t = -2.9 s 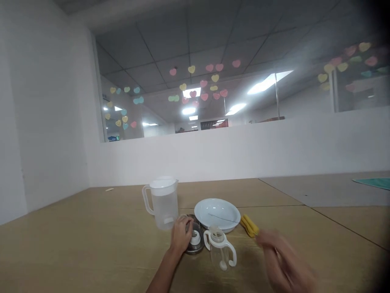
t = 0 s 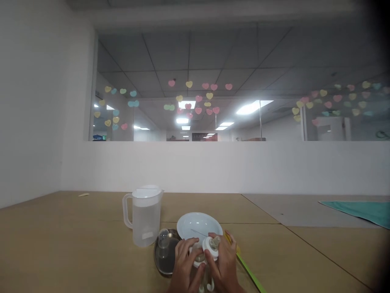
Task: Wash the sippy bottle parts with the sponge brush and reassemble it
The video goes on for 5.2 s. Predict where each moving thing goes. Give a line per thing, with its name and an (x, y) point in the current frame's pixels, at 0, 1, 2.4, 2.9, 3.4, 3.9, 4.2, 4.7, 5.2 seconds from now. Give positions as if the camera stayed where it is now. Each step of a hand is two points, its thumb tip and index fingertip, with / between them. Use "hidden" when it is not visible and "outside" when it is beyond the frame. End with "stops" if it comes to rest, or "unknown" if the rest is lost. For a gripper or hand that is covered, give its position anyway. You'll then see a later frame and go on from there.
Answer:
white screw collar with nipple: (211, 246) (202, 246) (198, 248) stops
left hand: (203, 264)/(205, 252) (204, 265)/(189, 235) (202, 267)/(193, 233) (202, 267)/(193, 248) (203, 266)/(193, 242) (204, 268)/(192, 242) (204, 268)/(192, 243) (204, 268)/(193, 242) (203, 266)/(191, 240)
right hand: (208, 248)/(208, 239) (203, 249)/(198, 237) (203, 245)/(197, 233) (205, 241)/(199, 239) (202, 244)/(195, 234) (201, 235)/(192, 241) (199, 237)/(191, 244) (200, 232)/(193, 230) (196, 242)/(197, 241)

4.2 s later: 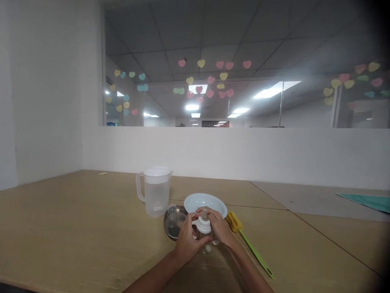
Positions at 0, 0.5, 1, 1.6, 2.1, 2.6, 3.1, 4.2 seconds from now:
clear dome bottle cap: (172, 213) (172, 213) (172, 213) (172, 213) (172, 213) (172, 213) (172, 213) (189, 209)
left hand: (209, 237)/(199, 217) (209, 237)/(199, 217) (208, 236)/(198, 215) (208, 235)/(199, 214) (206, 230)/(201, 216) (204, 237)/(199, 217) (197, 231)/(194, 207) (191, 215)/(182, 200)
right hand: (206, 212)/(198, 217) (207, 208)/(200, 206) (203, 216)/(204, 216) (207, 218)/(209, 206) (210, 220)/(210, 211) (201, 217)/(207, 218) (197, 218)/(204, 213) (197, 222)/(201, 212)

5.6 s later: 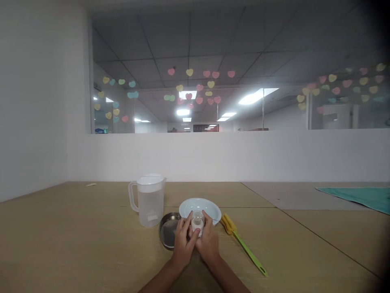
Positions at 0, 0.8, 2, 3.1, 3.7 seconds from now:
left hand: (197, 227)/(193, 211) (194, 230)/(191, 213) (198, 241)/(198, 216) stops
right hand: (193, 225)/(202, 210) (197, 226)/(204, 207) (211, 223)/(208, 208) (206, 218)/(200, 210) (206, 218)/(200, 210)

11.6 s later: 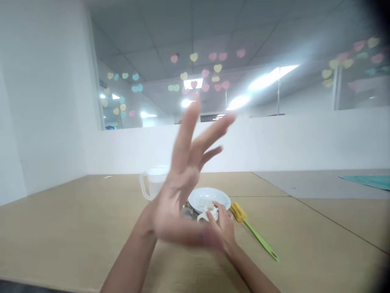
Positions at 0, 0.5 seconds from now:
left hand: (210, 200)/(190, 144) (216, 234)/(207, 205)

